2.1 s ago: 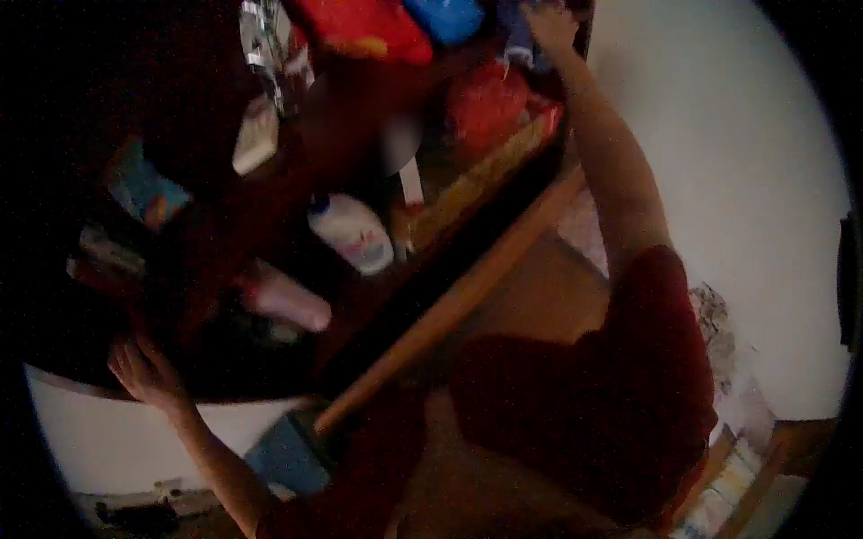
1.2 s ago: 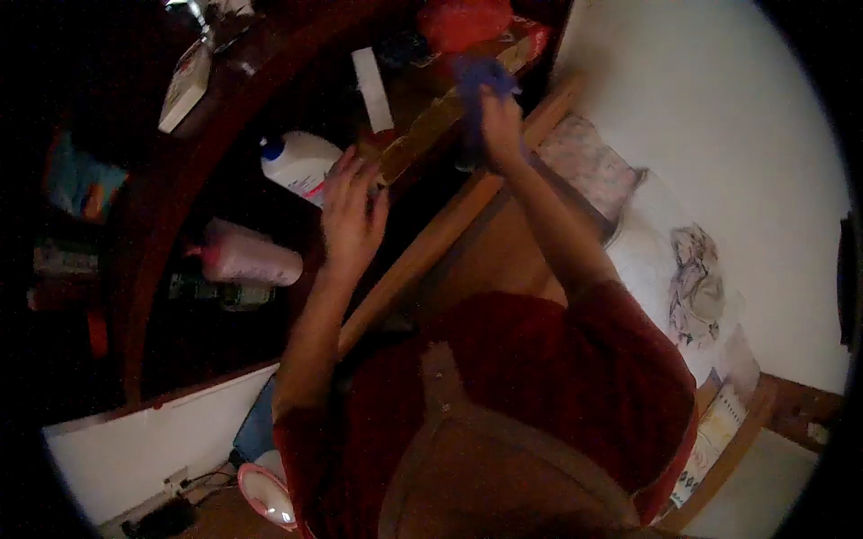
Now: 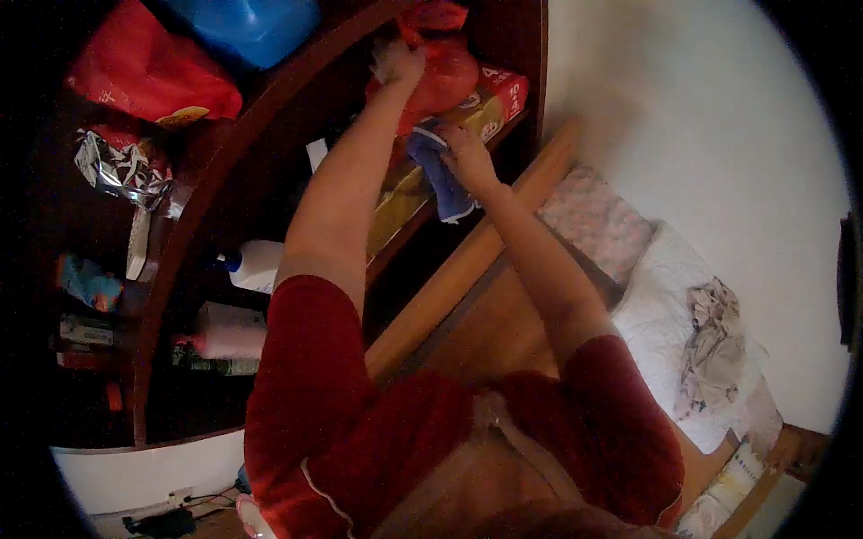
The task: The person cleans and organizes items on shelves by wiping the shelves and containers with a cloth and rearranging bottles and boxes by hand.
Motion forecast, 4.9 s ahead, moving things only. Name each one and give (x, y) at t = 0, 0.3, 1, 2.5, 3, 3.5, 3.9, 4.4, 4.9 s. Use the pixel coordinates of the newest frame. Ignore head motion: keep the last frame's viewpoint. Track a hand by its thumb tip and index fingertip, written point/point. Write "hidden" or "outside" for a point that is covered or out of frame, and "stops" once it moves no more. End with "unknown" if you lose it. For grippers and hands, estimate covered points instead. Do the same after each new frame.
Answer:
blue cleaning cloth: (440, 168) (451, 178) (415, 123) (451, 121) (497, 290) (484, 110) (487, 120) (444, 137) (324, 227)
knotted red plastic bag: (434, 74) (402, 95) (355, 261) (379, 260) (432, 217) (438, 100) (443, 77) (431, 98) (431, 98)
white paper strip: (318, 154) (318, 154) (318, 154) (318, 154) (318, 154) (318, 154) (318, 154) (329, 233) (356, 325)
dark plaid fabric bundle: hidden hidden (344, 141) (344, 141) (344, 141) (344, 141) (344, 141) (319, 160) (310, 276)
left hand: (429, 41)/(397, 35) (337, 75)/(338, 62) (342, 227)/(351, 211) (336, 220)/(349, 213) (389, 137)/(397, 139) (406, 57)/(403, 48) (355, 174)/(307, 145) (344, 208)/(323, 200) (359, 297)/(355, 299)
right hand: (445, 156)/(440, 133) (457, 153)/(448, 134) (410, 128)/(414, 111) (467, 136)/(473, 117) (476, 254)/(500, 221) (462, 90)/(477, 74) (459, 65)/(467, 58) (433, 143)/(440, 135) (333, 250)/(327, 232)

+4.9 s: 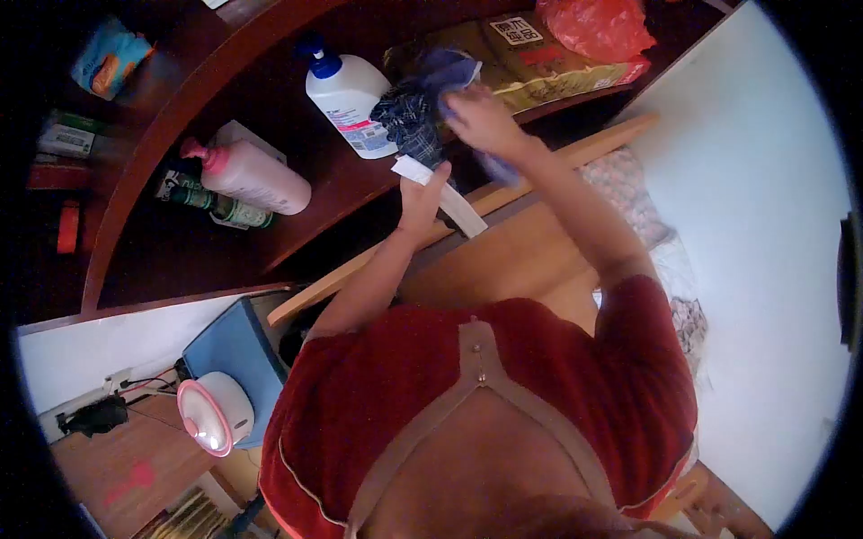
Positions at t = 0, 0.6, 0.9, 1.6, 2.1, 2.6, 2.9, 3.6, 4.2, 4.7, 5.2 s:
blue cleaning cloth: (452, 78) (437, 73) (460, 104) (626, 100) (622, 83) (631, 87) (578, 99) (542, 109) (422, 178) (413, 168) (412, 165)
white paper strip: (442, 194) (439, 197) (443, 199) (472, 61) stops
dark plaid fabric bundle: (410, 121) (415, 127) (418, 125) (482, 17) stops
white bottle with blue pump: (351, 102) (351, 102) (351, 102) (351, 102) (351, 102) (351, 102) (351, 102) (351, 102) (353, 104) (355, 112) (319, 152)
left hand: (450, 167)/(439, 168) (446, 168)/(434, 171) (450, 167)/(437, 165) (492, 44)/(468, 20) (528, 96)/(537, 51) (524, 91)/(531, 51) (526, 90)/(525, 52) (497, 48)/(502, 28) (398, 127)/(307, 105) (372, 133)/(319, 92) (357, 164)/(297, 140)
right hand: (450, 106)/(452, 85) (418, 81)/(422, 64) (461, 116)/(460, 93) (643, 89)/(645, 95) (613, 83)/(620, 82) (624, 93)/(629, 90) (568, 107)/(572, 105) (537, 116)/(542, 117) (427, 197)/(433, 189) (417, 174)/(425, 163) (406, 186)/(416, 173)

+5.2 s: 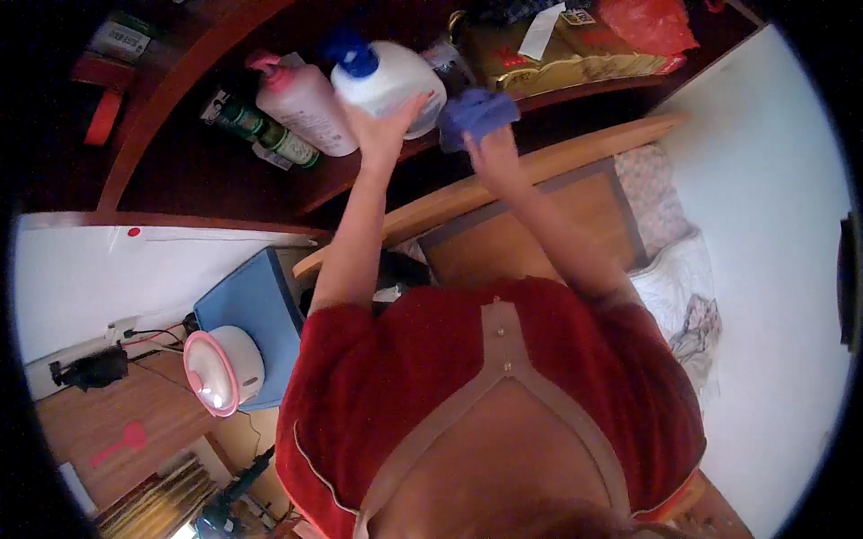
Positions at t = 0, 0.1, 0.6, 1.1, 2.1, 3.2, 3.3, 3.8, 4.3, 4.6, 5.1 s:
blue cleaning cloth: (475, 116) (463, 125) (446, 75) (416, 116) (440, 85) (441, 147) (418, 127) (385, 112) (395, 145) (410, 155) (374, 160)
white bottle with blue pump: (391, 85) (371, 122) (333, 219) (341, 214) (354, 147) (425, 52) stops
pink pump bottle: (307, 108) (307, 108) (307, 108) (307, 108) (307, 108) (307, 108) (307, 108) (287, 106) (317, 89) (385, 55) (390, 69)
left hand: (427, 101)/(366, 74) (413, 135)/(351, 108) (367, 231)/(330, 207) (376, 230)/(344, 201) (395, 162)/(340, 133) (379, 77)/(382, 76) (366, 91)/(367, 87) (313, 102)/(247, 105) (346, 91)/(269, 82) (381, 54)/(335, 37) (315, 89)/(272, 79)
right hand: (467, 134)/(477, 124) (446, 148)/(454, 137) (419, 88)/(432, 89) (397, 136)/(409, 126) (434, 99)/(446, 93) (439, 148)/(443, 133) (412, 143)/(417, 128) (357, 106)/(356, 97) (397, 160)/(400, 147) (408, 166)/(411, 155) (367, 180)/(377, 168)

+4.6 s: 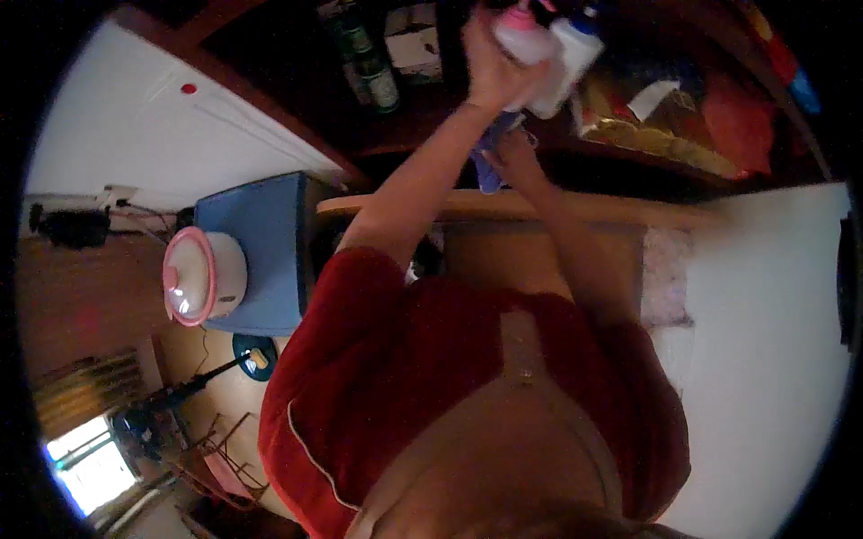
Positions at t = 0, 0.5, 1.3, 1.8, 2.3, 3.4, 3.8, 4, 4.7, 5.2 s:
blue cleaning cloth: (494, 146) (456, 134) (449, 129) (435, 106) (441, 130) (449, 154) (442, 137) (446, 138) (445, 154) (440, 154)
white cardboard box: (415, 44) (416, 21) (334, 152) (336, 176) (428, 40) (461, 38) stops
green glass bottle: (374, 74) (374, 74) (374, 74) (374, 74) (374, 74) (431, 44) (433, 57) stops
green toothpaste box: (340, 30) (340, 30) (340, 30) (340, 30) (340, 30) (340, 30) (373, 74) (392, 81) (409, 96) (405, 96)
left hand: (534, 46)/(499, 8) (448, 41)/(415, 10) (323, 190)/(313, 183) (328, 206)/(315, 201) (432, 54)/(440, 33) (446, 76)/(411, 63) (390, 88)/(339, 68) (398, 94)/(358, 56) (404, 135)/(398, 84) (400, 116)/(397, 80)
right hand: (487, 154)/(494, 145) (442, 149)/(454, 143) (428, 112)/(440, 105) (405, 89)/(411, 75) (438, 145)/(451, 131) (447, 149)/(458, 140) (445, 144)/(454, 135) (445, 143)/(458, 136) (445, 140)/(446, 128) (439, 145)/(445, 136)

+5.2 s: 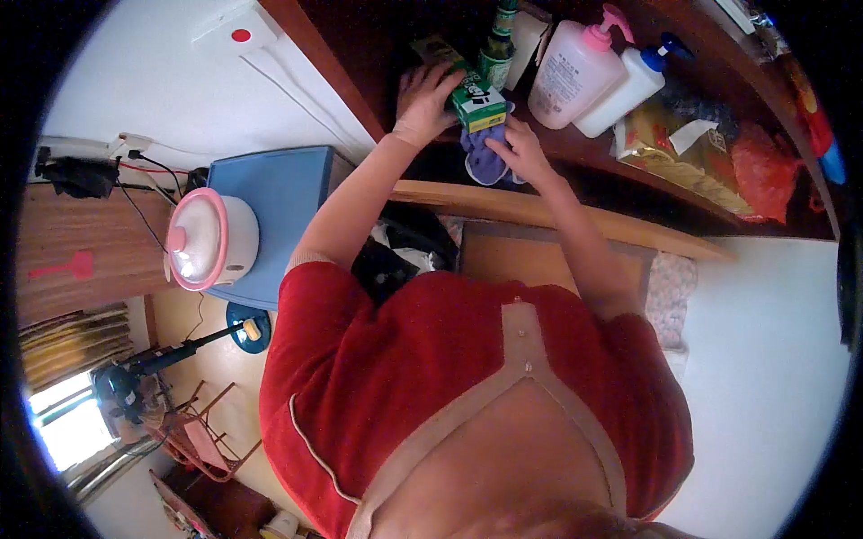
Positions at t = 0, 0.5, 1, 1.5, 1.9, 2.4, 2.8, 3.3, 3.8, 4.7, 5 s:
blue cleaning cloth: (487, 152) (485, 138) (483, 138) (485, 140) (487, 139) (483, 132) (456, 133) (450, 122) (439, 109) (426, 15) (432, 62)
green toothpaste box: (465, 88) (403, 115) (246, 174) stops
small blue and white carton: (417, 64) (417, 64) (417, 64) (417, 64) (439, 94) (438, 91) (413, 111) (410, 113) (375, 158) (338, 198) (352, 197)
left hand: (454, 107)/(459, 70) (428, 116)/(404, 78) (255, 166)/(235, 169) (276, 181)/(241, 188) (453, 128)/(456, 98) (435, 114)/(439, 102) (404, 123)/(411, 110) (399, 126)/(404, 113) (352, 171)/(358, 159) (307, 221)/(310, 211) (319, 216)/(322, 205)
right hand: (489, 143)/(494, 135) (489, 139)/(495, 130) (489, 137)/(491, 127) (490, 137)/(494, 127) (493, 133)/(495, 127) (494, 121)/(500, 123) (462, 130)/(468, 129) (453, 109)/(456, 101) (410, 81)/(416, 65) outside (406, 51)/(405, 39)

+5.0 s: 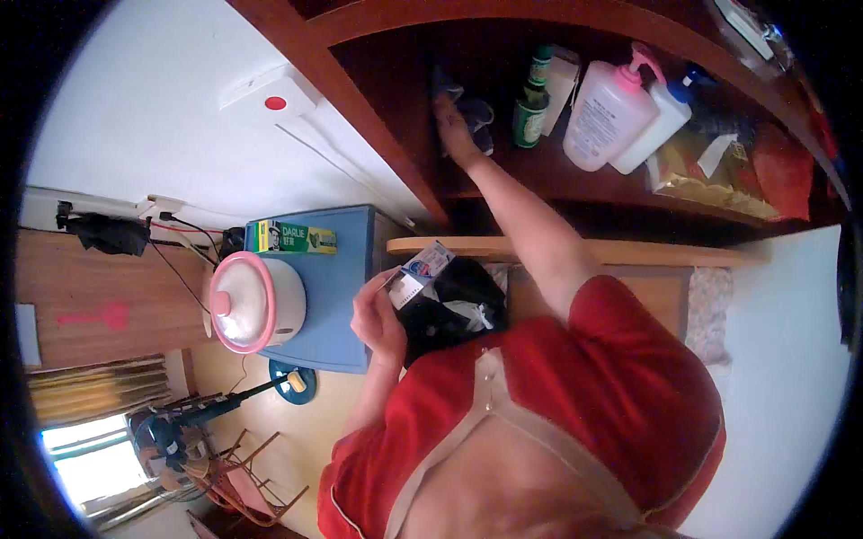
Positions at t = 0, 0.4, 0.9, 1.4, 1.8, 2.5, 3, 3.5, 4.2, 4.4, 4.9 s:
blue cleaning cloth: (465, 115) (447, 118) (432, 158) (441, 182) (467, 82) (461, 160) (488, 207) (473, 163) (527, 199) (538, 196) (564, 203)
small blue and white carton: (418, 274) (413, 279) (417, 273) (400, 276) (400, 276) (408, 265) (422, 274) (443, 220) (476, 130) (479, 129) (468, 131)
left hand: (381, 289)/(383, 278) (377, 296)/(377, 285) (379, 289)/(381, 279) (367, 292)/(367, 282) (362, 293)/(365, 284) (372, 279)/(373, 270) (385, 287)/(384, 278) (403, 231)/(398, 220) (464, 126)/(457, 115) (475, 134)/(451, 116) (320, 250)/(285, 270)
right hand: (438, 105)/(434, 92) (456, 77)/(438, 90) (417, 209)/(407, 174) (424, 214)/(406, 194) (425, 45)/(431, 21) (449, 120)/(457, 114) (478, 219)/(475, 211) (453, 158)/(451, 143) (510, 201)/(504, 191) (507, 195)/(501, 178) (544, 188)/(555, 182)

